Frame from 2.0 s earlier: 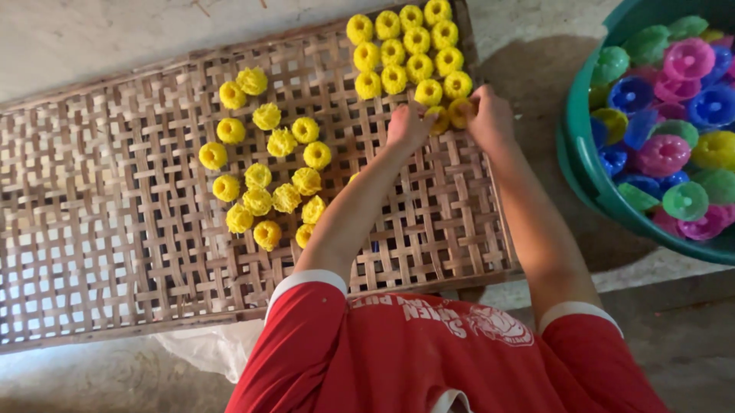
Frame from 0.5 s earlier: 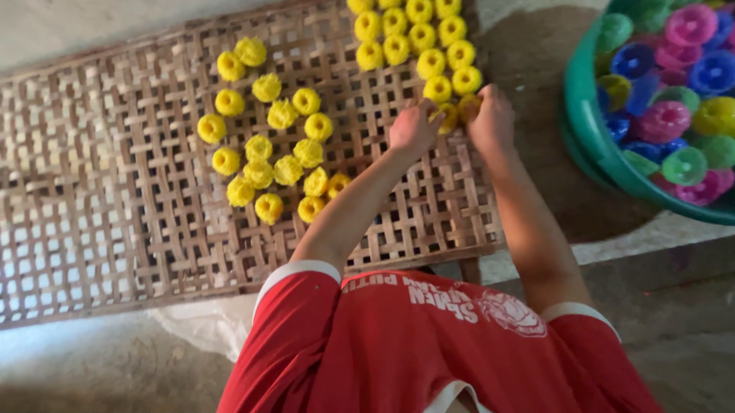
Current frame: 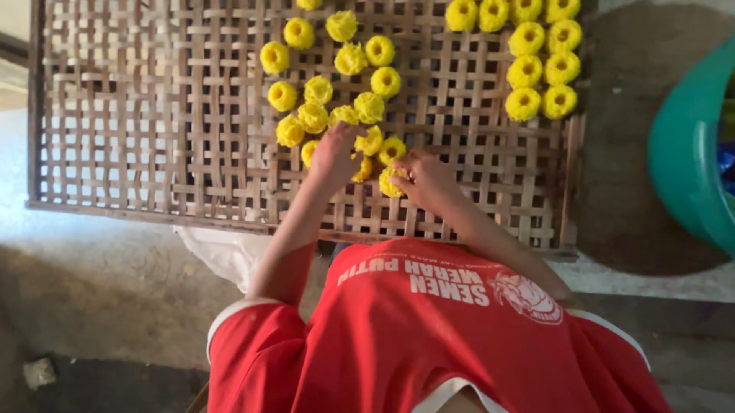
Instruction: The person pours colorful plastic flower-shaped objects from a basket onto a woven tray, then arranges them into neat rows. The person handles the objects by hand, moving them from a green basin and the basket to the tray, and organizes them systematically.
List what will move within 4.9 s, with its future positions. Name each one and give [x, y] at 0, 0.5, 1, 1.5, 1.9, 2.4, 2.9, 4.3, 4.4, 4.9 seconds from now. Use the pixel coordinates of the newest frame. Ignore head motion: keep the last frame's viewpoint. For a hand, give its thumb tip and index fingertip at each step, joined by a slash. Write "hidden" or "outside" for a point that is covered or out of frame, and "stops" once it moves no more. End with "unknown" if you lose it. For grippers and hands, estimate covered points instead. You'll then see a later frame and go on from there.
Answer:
yellow flower-shaped piece: [386, 81] [386, 81] [386, 81] [386, 81] [386, 81] [386, 81] [386, 81] [386, 81] [386, 81] [409, 66]
yellow flower-shaped piece: [369, 107] [369, 107] [369, 107] [369, 107] [369, 107] [369, 107] [369, 107] [369, 107] [369, 107] [375, 87]
yellow flower-shaped piece: [369, 140] [395, 117] [513, 122] [535, 135] [531, 126] [524, 124] hidden [534, 103] stops
yellow flower-shaped piece: [394, 181] [428, 177] [521, 154] [563, 133] [568, 125] [568, 116] [569, 108] stops
left hand: [364, 149]/[365, 129] [398, 126]/[390, 104] [508, 128]/[505, 108] [535, 131]/[530, 113] [490, 121]/[492, 104] [316, 165]/[317, 152] [358, 153]/[358, 143] [473, 115]/[468, 109] [428, 101]/[424, 85] [383, 93]/[377, 76]
right hand: [397, 173]/[401, 159] [431, 175]/[438, 156] [522, 158]/[533, 142] [571, 127]/[583, 120] [556, 120]/[571, 105] [534, 111]/[545, 106] [501, 105]/[508, 88] [533, 114]/[538, 97] [483, 101]/[484, 86] [419, 71]/[428, 58]

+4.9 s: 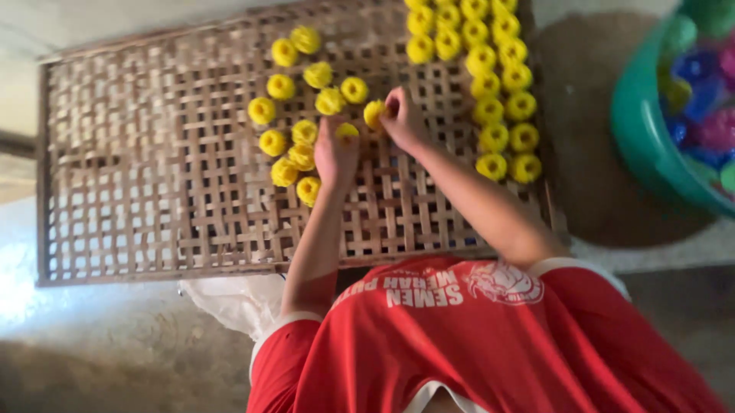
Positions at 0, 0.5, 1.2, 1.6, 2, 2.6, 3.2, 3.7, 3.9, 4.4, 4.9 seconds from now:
yellow flower-shaped piece: [354, 89] [354, 89] [354, 89] [354, 89] [387, 95] [549, 216] hidden hidden hidden hidden [502, 242]
yellow flower-shaped piece: [376, 114] [536, 190] [527, 189] stops
yellow flower-shaped piece: [346, 135] [503, 196] [499, 192] [499, 192] [499, 192] [499, 192] [499, 192] [502, 188] [503, 193] [477, 212] [477, 212]
yellow flower-shaped piece: [332, 158] [332, 158] [332, 158] [329, 160] [333, 144] [513, 223] [507, 221] [508, 218] [507, 222] [488, 247] [488, 247]
left hand: [355, 139]/[348, 126] [497, 200]/[504, 179] [488, 185]/[489, 168] [341, 177]/[333, 153] [344, 153]/[333, 134] [509, 223]/[513, 207] [493, 196]/[489, 182] [501, 189]/[489, 180] [495, 190]/[491, 180] [480, 183]/[482, 166] [438, 188]/[440, 166]
right hand: [387, 116]/[393, 105] [548, 186]/[559, 170] [535, 186]/[544, 171] [377, 115]/[379, 103] [397, 102]/[405, 85] [544, 214]/[560, 204] [514, 218]/[524, 207] [519, 217]/[527, 207] [515, 217]/[524, 205] [511, 175]/[520, 166] [472, 170]/[479, 159]

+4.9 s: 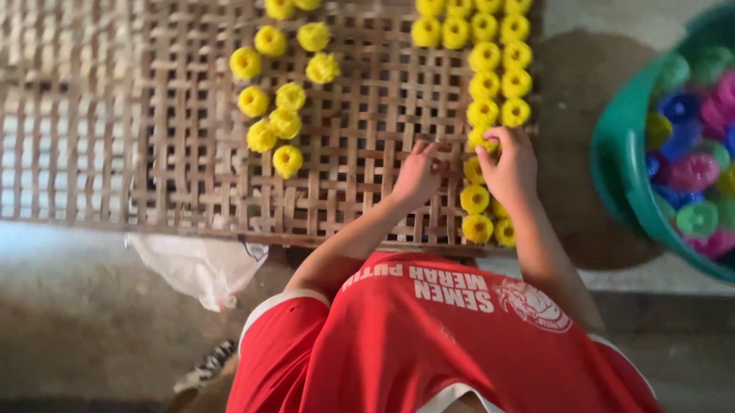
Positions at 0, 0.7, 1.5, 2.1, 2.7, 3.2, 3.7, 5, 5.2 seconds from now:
yellow flower-shaped piece: [312, 36] [312, 36] [312, 36] [312, 36] [327, 32] [453, 107] [456, 91] stops
yellow flower-shaped piece: [270, 41] [270, 41] [270, 41] [270, 41] [268, 53] [427, 107] [426, 93] stops
yellow flower-shaped piece: [323, 68] [310, 69] [446, 76] [450, 70] [454, 63] stops
yellow flower-shaped piece: [254, 101] [254, 101] [254, 101] [254, 101] [254, 101] [254, 101] [254, 101] [427, 130] [423, 126]
yellow flower-shaped piece: [291, 96] [355, 86] [422, 75] [421, 63] stops
yellow flower-shaped piece: [261, 137] [261, 137] [261, 137] [261, 137] [261, 137] [261, 137] [261, 137] [451, 128] [448, 129]
left hand: [436, 165]/[441, 142] [302, 113]/[292, 92] [421, 75]/[415, 60] [387, 67]/[388, 52] [271, 60]/[260, 42] [424, 104]/[420, 86] [383, 82]/[381, 74] [424, 121]/[418, 110] [421, 120]/[417, 105]
right hand: [475, 149]/[484, 139] [310, 66]/[310, 59] [457, 69]/[457, 57] [413, 32]/[412, 22] [338, 28]/[334, 14] [462, 99]/[463, 90] [426, 81]/[431, 67] [457, 119]/[462, 110] [457, 119]/[462, 109]

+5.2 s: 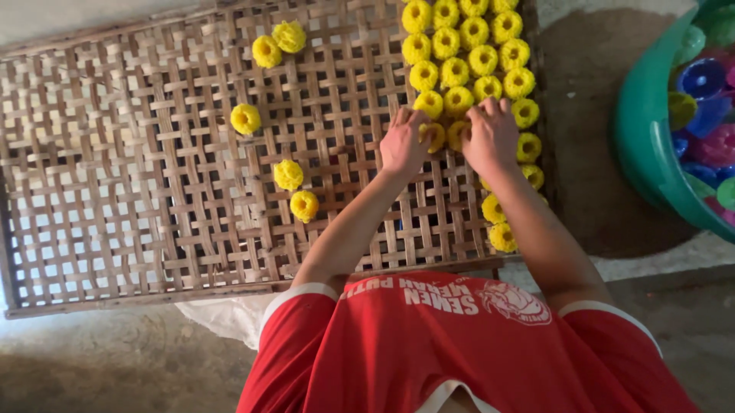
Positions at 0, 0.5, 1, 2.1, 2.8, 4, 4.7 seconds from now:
yellow flower-shaped piece: [266, 52] [266, 52] [266, 52] [266, 52] [266, 52] [458, 186] [444, 180]
yellow flower-shaped piece: [245, 118] [245, 118] [241, 111] [449, 164] [436, 146] stops
yellow flower-shaped piece: [432, 137] [428, 136] [430, 121] stops
yellow flower-shaped piece: [288, 174] [288, 174] [283, 170] [477, 161] [467, 144] stops
yellow flower-shaped piece: [458, 135] [460, 128] [461, 120] stops
yellow flower-shaped piece: [304, 205] [304, 205] [304, 205] [304, 205] [291, 199] [485, 176] [475, 171]
left hand: [430, 135]/[424, 121] [419, 142]/[417, 126] [243, 114]/[226, 98] [444, 161]/[435, 148] [251, 85]/[245, 77] [455, 183]/[444, 167] [289, 28]/[269, 28]
right hand: [467, 128]/[472, 117] [428, 96]/[431, 90] [292, 177]/[281, 170] [485, 156]/[489, 146] [288, 209]/[286, 189] [492, 174]/[499, 161] [503, 173]/[509, 155]

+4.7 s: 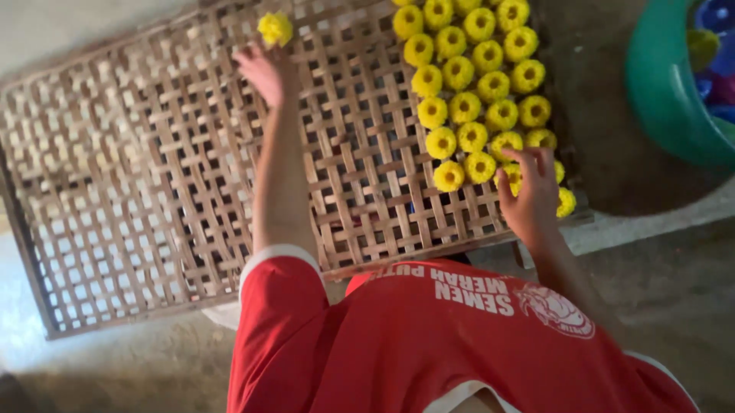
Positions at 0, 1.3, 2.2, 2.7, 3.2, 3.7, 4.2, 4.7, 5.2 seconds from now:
yellow flower-shaped piece: [274, 29] [457, 213] [473, 210] [505, 220] [501, 216] [500, 217] [505, 251] stops
yellow flower-shaped piece: [449, 176] [449, 176] [437, 192] [489, 207] [499, 199] [493, 213] stops
left hand: [276, 37]/[257, 39] [444, 232]/[438, 200] [432, 185]/[417, 174] [479, 203]/[484, 184] [476, 205]/[488, 189] [480, 221]/[491, 207] [465, 231]/[478, 209] [428, 236]/[419, 207] [597, 176]/[568, 152]
right hand: [501, 170]/[506, 152] [463, 214]/[461, 199] [503, 197]/[511, 186] [505, 213]/[517, 196] [496, 210]/[512, 204] [515, 210]/[525, 198] [531, 220]/[550, 193] [576, 239]/[603, 220] [651, 298]/[669, 282]

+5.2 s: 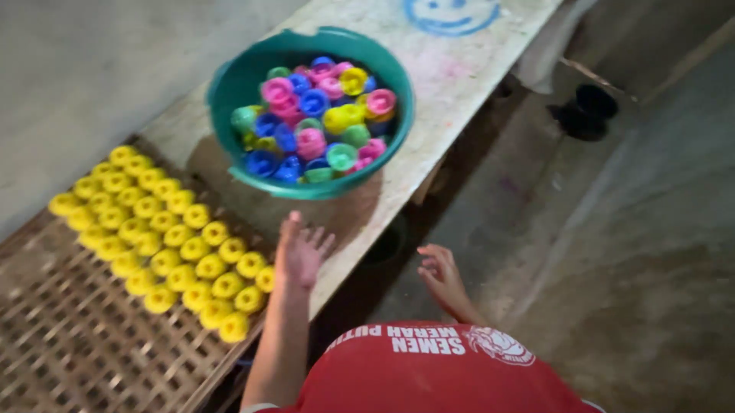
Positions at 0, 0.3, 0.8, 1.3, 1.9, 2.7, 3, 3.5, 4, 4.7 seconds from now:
green plastic basin of colorful molds: [310, 112] [310, 112] [310, 112] [310, 112] [310, 112] [310, 112] [310, 112] [310, 112] [334, 87] [320, 78]
round black woven steamer tray: hidden hidden outside outside outside outside outside outside [424, 28] [425, 5]
left hand: [292, 220]/[292, 213] [317, 187]/[306, 188] [463, 141]/[461, 136] [549, 29]/[551, 26] [501, 24]/[497, 22] [514, 37]/[505, 37] [522, 60]/[512, 62] [422, 148]/[408, 163] [354, 172]/[353, 174] [377, 181]/[377, 181]
right hand: [420, 269]/[421, 251] [488, 279]/[491, 264] [519, 184]/[518, 173] [591, 106]/[584, 103] outside outside outside outside [474, 6]/outside [315, 75]/[305, 71]

